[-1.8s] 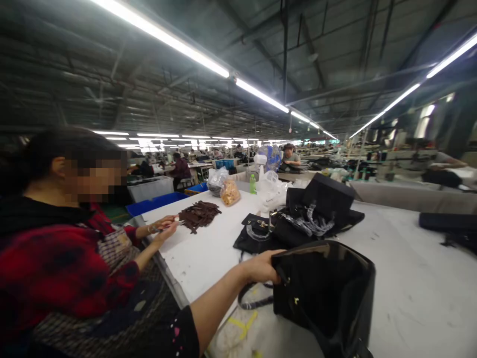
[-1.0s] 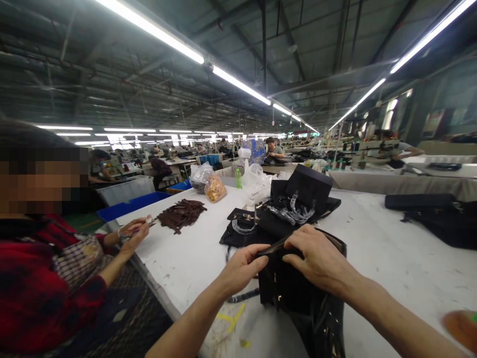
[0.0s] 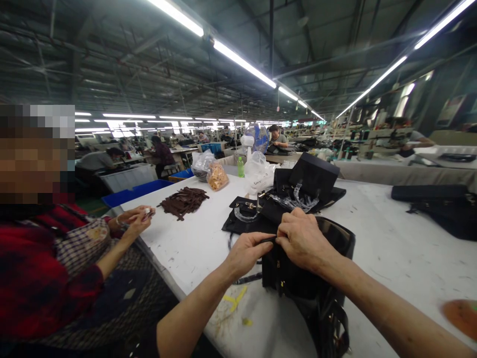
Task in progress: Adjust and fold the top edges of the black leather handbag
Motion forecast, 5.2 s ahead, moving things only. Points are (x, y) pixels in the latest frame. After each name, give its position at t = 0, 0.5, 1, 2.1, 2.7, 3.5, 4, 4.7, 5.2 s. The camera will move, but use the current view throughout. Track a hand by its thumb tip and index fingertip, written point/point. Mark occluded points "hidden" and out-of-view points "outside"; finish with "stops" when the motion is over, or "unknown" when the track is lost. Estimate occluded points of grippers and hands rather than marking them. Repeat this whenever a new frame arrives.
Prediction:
black leather handbag: (309, 275) (312, 278) (315, 281) (314, 278) (314, 283) (317, 273) (317, 283) (322, 279) (325, 283)
left hand: (276, 246)/(280, 237) (277, 245)/(284, 238) (277, 238)/(279, 242) (298, 248)/(296, 236) (298, 244)/(299, 247) (315, 237)/(314, 235) (299, 237)/(303, 234) (306, 235)/(330, 223) (323, 242)/(321, 238)
right hand: (278, 238)/(282, 246) (280, 237)/(284, 246) (311, 236)/(311, 243) (308, 230)/(310, 235) (323, 229)/(326, 234) (324, 226)/(324, 233) (331, 229)/(330, 228) (347, 272)/(351, 249) (352, 266)/(352, 251)

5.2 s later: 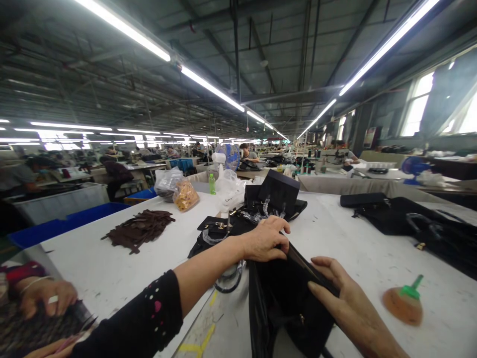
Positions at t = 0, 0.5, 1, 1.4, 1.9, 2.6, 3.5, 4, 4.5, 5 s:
black leather handbag: (291, 303) (288, 300) (289, 297) (289, 296) (289, 288) (292, 289) (293, 293) (300, 294) (307, 306) (301, 305)
left hand: (287, 259)/(285, 255) (287, 242)/(284, 242) (290, 239)/(285, 240) (288, 236)/(285, 239) (283, 233)/(280, 234) (265, 242)/(274, 234) (275, 235)/(273, 238) (260, 250)/(265, 236) (271, 255)/(270, 245) (269, 253)/(268, 243)
right hand: (310, 280)/(311, 264) (311, 262)/(314, 259) (314, 256)/(316, 263) (302, 246)/(305, 248) (300, 242)/(303, 248) (290, 244)/(296, 248) (292, 243)/(295, 251) (282, 241)/(289, 245) (294, 248)/(294, 250) (273, 242)/(274, 243)

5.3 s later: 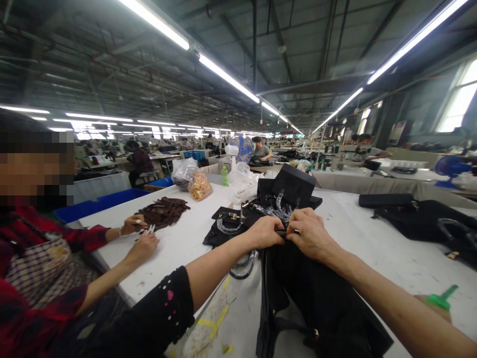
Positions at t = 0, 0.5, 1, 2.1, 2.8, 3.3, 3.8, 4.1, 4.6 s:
black leather handbag: (317, 298) (317, 295) (318, 296) (312, 295) (317, 307) (308, 286) (300, 267) (284, 287) (287, 295)
left hand: (284, 244)/(284, 236) (284, 240)/(284, 238) (283, 240)/(286, 237) (283, 236)/(284, 236) (295, 236)/(293, 239) (251, 233)/(254, 230) (247, 249)/(254, 229) (248, 269)/(250, 255) (256, 269)/(254, 259)

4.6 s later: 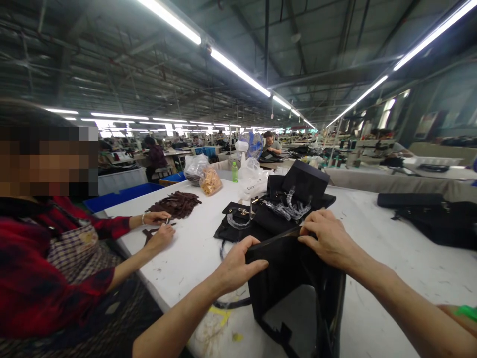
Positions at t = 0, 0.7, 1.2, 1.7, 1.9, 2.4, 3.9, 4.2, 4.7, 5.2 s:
black leather handbag: (297, 290) (297, 290) (298, 291) (305, 293) (306, 296) (308, 296) (324, 281) (324, 283) (322, 280) (322, 279)
left hand: (266, 263)/(263, 253) (265, 254)/(264, 256) (262, 252)/(263, 254) (277, 252)/(273, 252) (282, 250)/(272, 255) (300, 243)/(303, 240) (283, 227)/(285, 215) (317, 252)/(319, 244) (319, 228)/(316, 230) (322, 226)/(315, 228)
right hand: (300, 236)/(302, 239) (300, 228)/(303, 236) (301, 229)/(304, 235) (304, 230)/(307, 236) (303, 232)/(306, 237) (325, 225)/(326, 230) (366, 252)/(361, 244) (360, 269)/(366, 251) (360, 256)/(362, 254) (362, 250)/(362, 253)

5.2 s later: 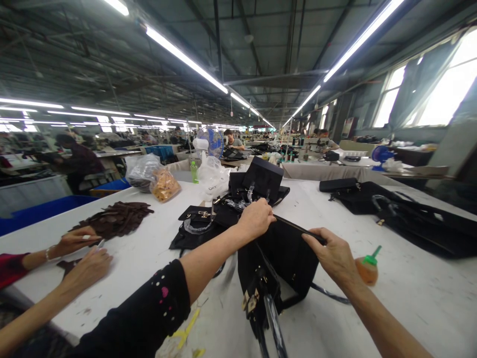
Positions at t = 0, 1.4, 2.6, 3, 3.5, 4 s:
left hand: (276, 219)/(271, 221) (271, 214)/(267, 218) (266, 220)/(263, 222) (266, 219)/(263, 221) (260, 228)/(260, 214) (253, 227)/(256, 223)
right hand: (306, 234)/(306, 236) (292, 223)/(296, 227) (286, 226)/(290, 230) (285, 225)/(290, 231) (268, 221)/(271, 218) (270, 222)/(273, 221)

